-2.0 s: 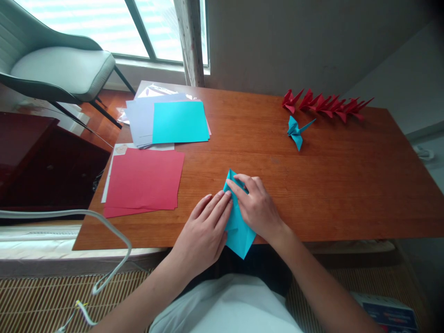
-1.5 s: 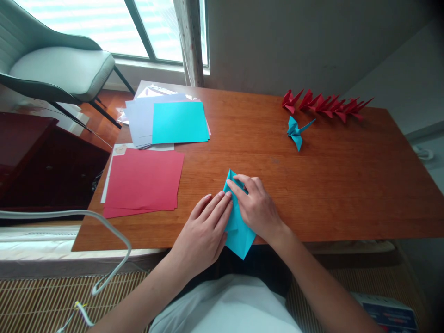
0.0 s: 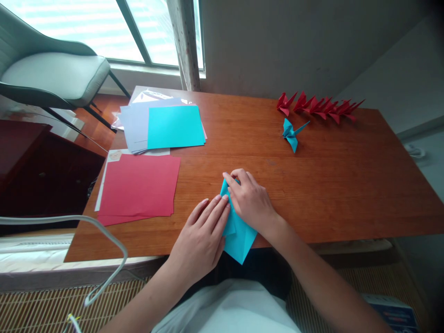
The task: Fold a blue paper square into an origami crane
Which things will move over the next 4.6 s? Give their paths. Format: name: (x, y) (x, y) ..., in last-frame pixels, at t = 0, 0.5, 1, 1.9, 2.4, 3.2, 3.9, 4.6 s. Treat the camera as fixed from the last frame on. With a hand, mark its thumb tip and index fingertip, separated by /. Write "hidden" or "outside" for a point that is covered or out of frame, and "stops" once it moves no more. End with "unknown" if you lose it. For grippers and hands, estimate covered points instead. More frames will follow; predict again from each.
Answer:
right hand: (231, 189)/(223, 174) (224, 189)/(222, 169) (221, 192)/(220, 171) (229, 163)/(226, 162) (229, 172)/(222, 161) stops

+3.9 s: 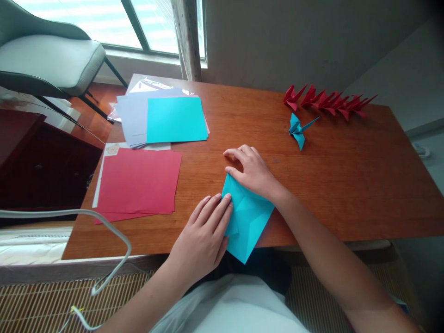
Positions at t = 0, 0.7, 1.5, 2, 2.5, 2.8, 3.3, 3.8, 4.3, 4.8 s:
right hand: (228, 167)/(224, 157) (231, 168)/(223, 158) (232, 166)/(222, 158) (232, 166)/(223, 157) (232, 167)/(222, 157) (232, 167)/(222, 157) (219, 185)/(220, 161) (225, 175)/(221, 161) (228, 169)/(222, 160) (228, 169)/(221, 161)

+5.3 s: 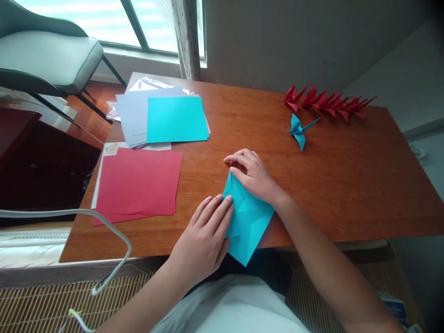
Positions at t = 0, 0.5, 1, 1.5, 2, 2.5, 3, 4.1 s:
right hand: (232, 167)/(224, 163) (231, 167)/(224, 162) (232, 164)/(224, 163) (227, 179)/(224, 164) (228, 176)/(224, 164) (232, 176)/(224, 166) (225, 181)/(223, 166) (228, 181)/(222, 167)

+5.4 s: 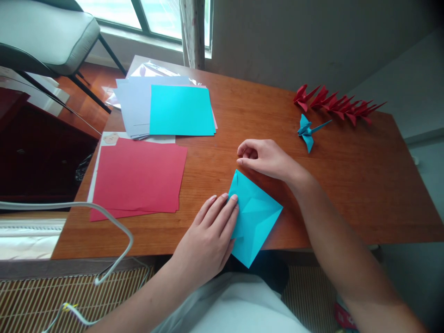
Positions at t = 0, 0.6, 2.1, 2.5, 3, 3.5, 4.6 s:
creased blue paper square: (250, 216) (250, 217) (243, 225) (243, 224) (228, 202) (239, 196) (235, 198)
left hand: (234, 236)/(241, 209) (232, 236)/(241, 208) (217, 212)/(218, 186) (221, 211)/(223, 184) (218, 205)/(228, 183) (231, 202)/(231, 186) (234, 180)/(233, 161)
right hand: (237, 163)/(238, 160) (238, 158)/(238, 153) (246, 179)/(239, 169) (244, 187)/(240, 183) (253, 186)/(251, 190) (259, 189)/(260, 191) (258, 197)/(243, 182)

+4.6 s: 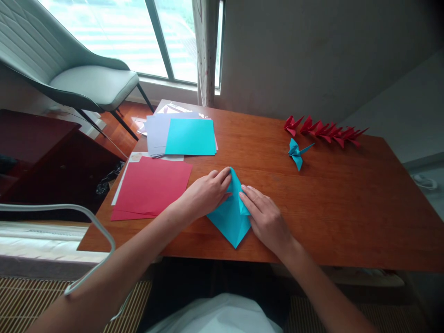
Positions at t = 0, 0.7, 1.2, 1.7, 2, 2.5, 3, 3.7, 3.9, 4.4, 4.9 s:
left hand: (231, 193)/(232, 177) (232, 192)/(232, 179) (232, 191)/(233, 178) (230, 201)/(240, 185) stops
right hand: (251, 209)/(238, 194) (246, 213)/(234, 205) (244, 214)/(231, 210) (245, 214)/(231, 208) (246, 214)/(233, 208) (244, 215)/(234, 209) (245, 203)/(239, 193) (233, 167)/(235, 169) (233, 166)/(235, 169) (236, 168)/(236, 171) (241, 187)/(242, 183)

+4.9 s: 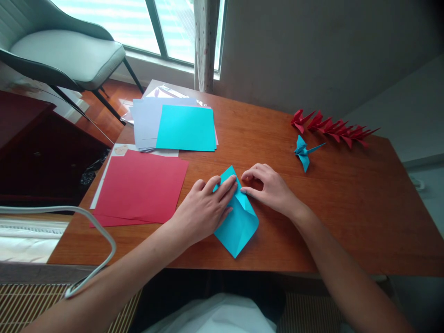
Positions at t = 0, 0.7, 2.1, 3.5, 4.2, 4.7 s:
creased blue paper square: (235, 213) (236, 212) (236, 213) (212, 226) (240, 226) (242, 225)
left hand: (232, 207)/(239, 185) (231, 207)/(239, 186) (232, 206)/(238, 185) (227, 201)/(232, 175) (205, 211)/(208, 191) (204, 214)/(208, 198)
right hand: (242, 188)/(244, 184) (234, 166)/(238, 170) (236, 171)/(244, 174) (241, 207)/(239, 186) (268, 209)/(262, 196) (248, 221)/(235, 208)

